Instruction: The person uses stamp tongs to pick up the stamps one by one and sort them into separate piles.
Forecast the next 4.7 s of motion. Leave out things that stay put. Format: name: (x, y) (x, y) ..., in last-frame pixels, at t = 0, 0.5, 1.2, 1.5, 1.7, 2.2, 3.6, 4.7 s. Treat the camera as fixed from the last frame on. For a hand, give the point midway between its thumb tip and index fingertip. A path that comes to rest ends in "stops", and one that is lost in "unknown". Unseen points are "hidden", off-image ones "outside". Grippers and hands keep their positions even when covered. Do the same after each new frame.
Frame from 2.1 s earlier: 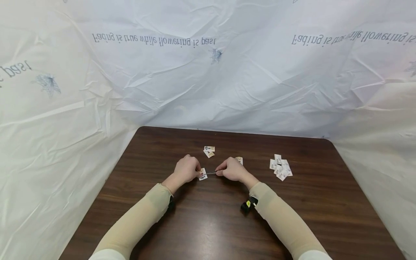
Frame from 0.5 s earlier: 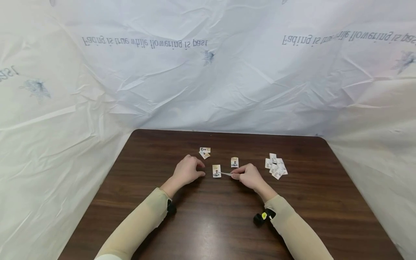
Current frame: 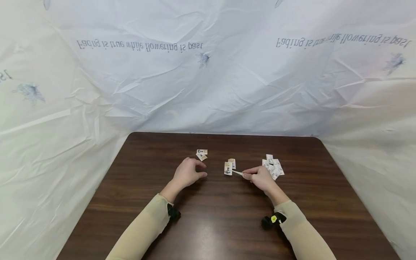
metal stamp tongs: (240, 173) (248, 171) (248, 172) (249, 172) (249, 172) (249, 173) (227, 177) (195, 182)
orange and white postage stamp: (228, 168) (237, 166) stops
left hand: (207, 172) (211, 173) (212, 173) (212, 173) (212, 173) (209, 173) (178, 178) (175, 183)
right hand: (244, 175) (253, 175) (253, 175) (254, 175) (254, 176) (255, 177) (233, 180) (199, 185)

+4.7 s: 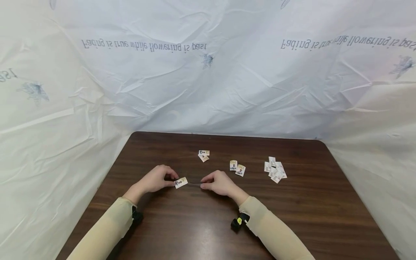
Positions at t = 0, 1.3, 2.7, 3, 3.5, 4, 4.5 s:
metal stamp tongs: (197, 183) (192, 183) (192, 182) (192, 183) (195, 179) (199, 179) (216, 177)
orange and white postage stamp: (181, 183) (181, 182) (183, 180) (183, 180) (185, 176) (190, 175) (206, 172)
left hand: (176, 184) (178, 185) (180, 184) (180, 184) (182, 181) (188, 179) (195, 173)
right hand: (201, 186) (195, 187) (194, 186) (195, 185) (198, 182) (202, 182) (219, 180)

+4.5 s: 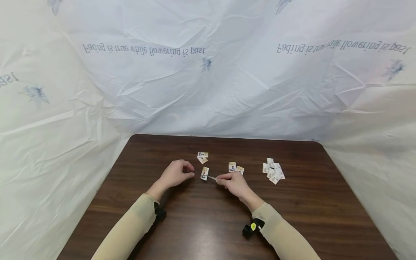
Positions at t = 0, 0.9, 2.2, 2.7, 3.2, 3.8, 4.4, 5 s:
metal stamp tongs: (214, 178) (239, 178) (242, 180) (242, 178) (232, 171) (216, 160) (213, 160) (212, 159)
orange and white postage stamp: (205, 173) (230, 173) stops
left hand: (194, 175) (200, 175) (201, 175) (199, 175) (199, 170) (201, 155) stops
right hand: (218, 182) (244, 181) (248, 184) (247, 181) (237, 174) (221, 162) (216, 162) (214, 159)

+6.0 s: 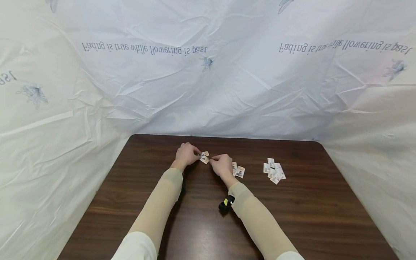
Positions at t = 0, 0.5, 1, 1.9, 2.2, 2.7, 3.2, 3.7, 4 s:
metal stamp tongs: (211, 158) (210, 158) (208, 157) (209, 156) (211, 157) (216, 166) (229, 174) (241, 179) (247, 180)
orange and white postage stamp: (204, 154) (204, 153) (203, 153) (202, 152) (203, 153) (208, 162) (221, 171) (232, 175) (237, 178)
left hand: (201, 156) (201, 156) (201, 156) (199, 148) (200, 148) (206, 155) (213, 162) (208, 156) (207, 156)
right hand: (211, 159) (210, 160) (209, 159) (209, 159) (212, 160) (219, 169) (234, 177) (246, 182) (252, 183)

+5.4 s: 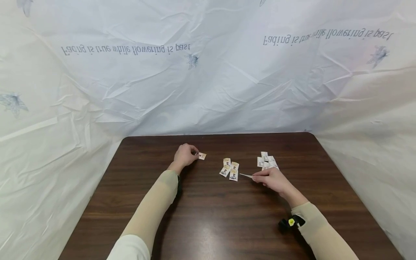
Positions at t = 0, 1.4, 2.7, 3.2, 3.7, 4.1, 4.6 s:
metal stamp tongs: (248, 176) (211, 162) (206, 159) stops
right hand: (254, 179) (215, 163) (210, 161) stops

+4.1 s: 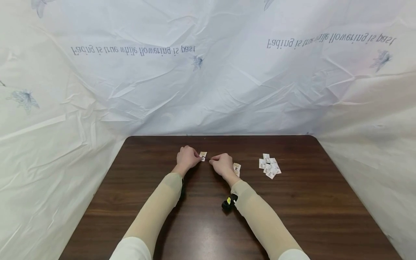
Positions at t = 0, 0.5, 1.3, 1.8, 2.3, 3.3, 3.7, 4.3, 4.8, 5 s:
metal stamp tongs: (208, 159) (208, 159) (209, 159) (209, 158) (209, 158) (223, 162) (234, 164) (242, 173) (239, 181) (239, 182)
orange and white postage stamp: (203, 156) (203, 157) (203, 156) (203, 156) (202, 156) (214, 158) (224, 160) (233, 169) (229, 178) (229, 178)
right hand: (211, 160) (211, 160) (211, 160) (211, 160) (211, 160) (227, 164) (238, 167) (246, 175) (244, 184) (244, 184)

